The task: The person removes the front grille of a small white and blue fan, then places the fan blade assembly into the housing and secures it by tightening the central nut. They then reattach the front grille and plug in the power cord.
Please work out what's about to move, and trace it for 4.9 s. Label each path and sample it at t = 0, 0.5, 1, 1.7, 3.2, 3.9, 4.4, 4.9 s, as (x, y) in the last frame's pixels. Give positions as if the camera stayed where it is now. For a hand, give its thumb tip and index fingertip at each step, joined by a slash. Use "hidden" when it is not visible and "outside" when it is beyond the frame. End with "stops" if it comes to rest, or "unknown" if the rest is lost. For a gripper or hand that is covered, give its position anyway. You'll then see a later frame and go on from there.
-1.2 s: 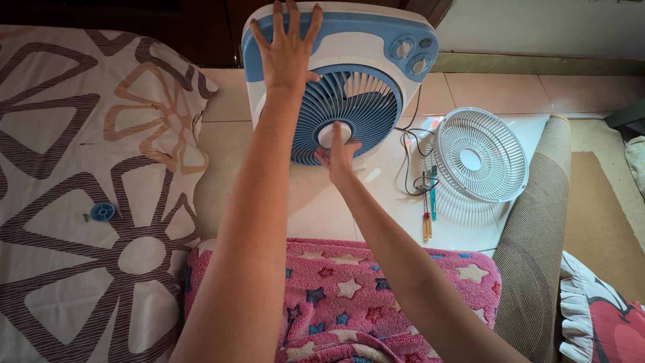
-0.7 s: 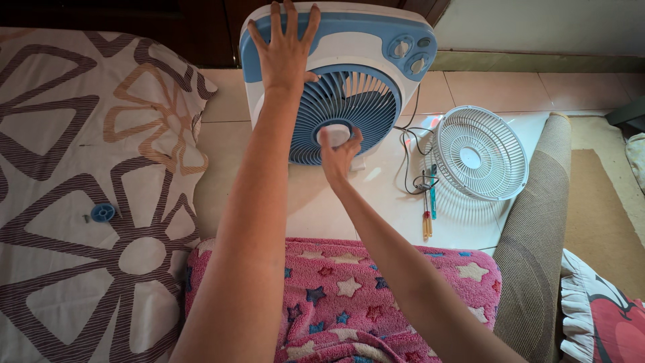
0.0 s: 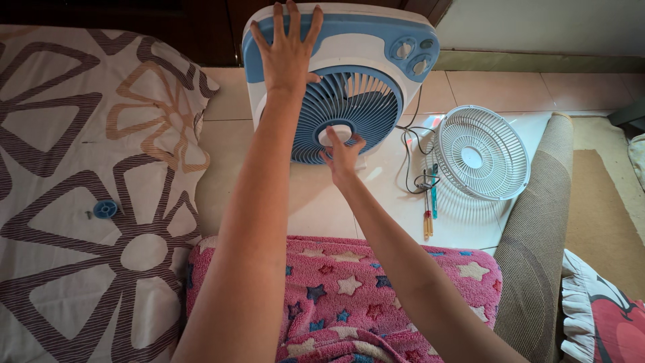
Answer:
white round fan cap: (336, 134) (334, 135) (335, 135) (334, 135) (339, 142) (346, 161) (356, 160) (281, 139)
white and blue box fan: (339, 89) (338, 89) (338, 89) (339, 89) (338, 90) (337, 100) (343, 96) (352, 85)
left hand: (315, 79)/(317, 7) (315, 79)/(315, 7) (315, 80)/(316, 8) (315, 77)/(316, 7) (317, 82)/(318, 11) (320, 100)/(323, 30) (332, 101)/(334, 30) (300, 162)/(253, 117)
right hand: (328, 131)/(349, 135) (345, 129)/(346, 143) (324, 134)/(351, 131) (336, 131)/(350, 138) (335, 141)/(352, 133) (359, 165)/(353, 161) (375, 164)/(365, 162) (309, 136)/(297, 128)

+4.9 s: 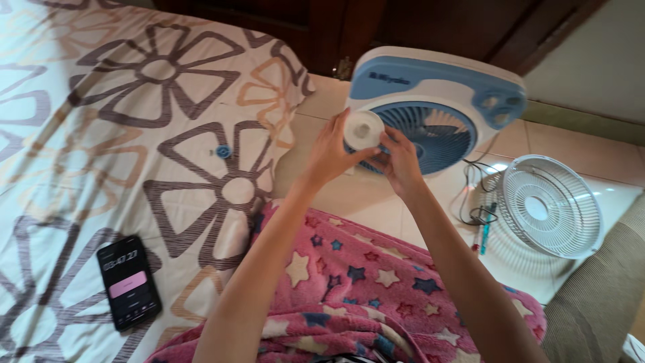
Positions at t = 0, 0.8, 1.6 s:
white round fan cap: (363, 130) (199, 143) (207, 156)
left hand: (374, 150)/(348, 108) (217, 153)/(178, 142) (227, 164)/(187, 153)
right hand: (385, 133)/(376, 126) (246, 139)/(246, 129) (225, 148)/(209, 133)

